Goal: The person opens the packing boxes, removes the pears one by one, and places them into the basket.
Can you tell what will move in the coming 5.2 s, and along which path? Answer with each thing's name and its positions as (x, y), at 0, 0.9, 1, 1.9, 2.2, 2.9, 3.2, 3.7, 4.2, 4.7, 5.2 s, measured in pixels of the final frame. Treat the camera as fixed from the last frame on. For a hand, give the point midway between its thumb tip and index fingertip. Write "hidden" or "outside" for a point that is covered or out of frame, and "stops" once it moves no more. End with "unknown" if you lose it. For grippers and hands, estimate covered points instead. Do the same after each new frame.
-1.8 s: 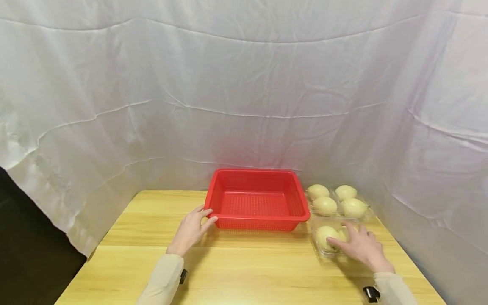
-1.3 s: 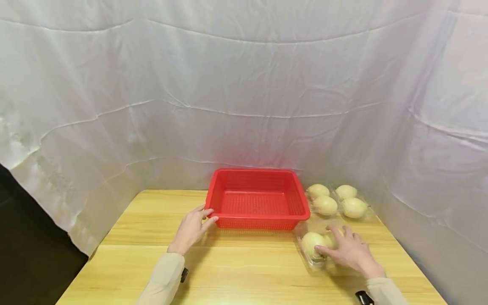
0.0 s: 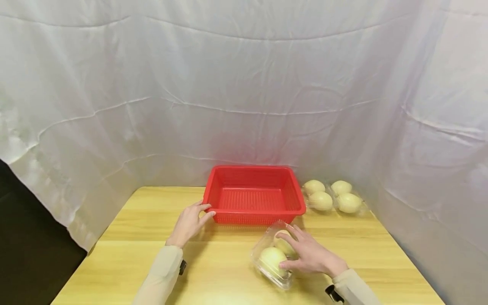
clear plastic clamshell box: (278, 254) (257, 253) (257, 253) (256, 251) stops
yellow pear: (272, 261) (254, 262) (254, 262) (252, 263) stops
yellow pear: (284, 244) (260, 240) (260, 240) (256, 239) (256, 238) (255, 238) (250, 237) stops
left hand: (214, 209) (214, 208) (214, 208) (215, 215) (226, 238) (235, 263) (235, 267) (235, 267) (234, 267) (236, 269) (234, 272)
right hand: (279, 250) (256, 251) (254, 255) (247, 262) (244, 260) (243, 259) (241, 259) stops

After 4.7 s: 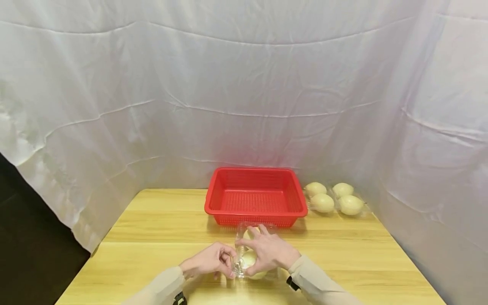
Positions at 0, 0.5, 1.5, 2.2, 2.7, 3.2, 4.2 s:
left hand: (238, 271) (236, 274) (239, 272) (235, 236) (238, 230) stops

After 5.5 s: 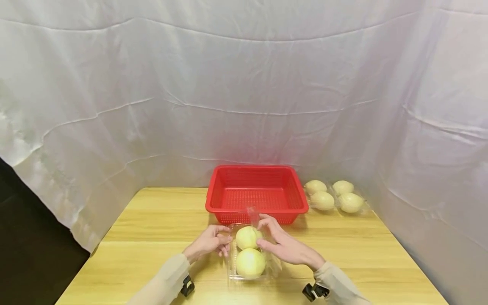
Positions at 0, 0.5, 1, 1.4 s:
clear plastic clamshell box: (251, 252) (254, 252) (259, 252) (262, 251)
right hand: (260, 236) (274, 226) (306, 240) (311, 245)

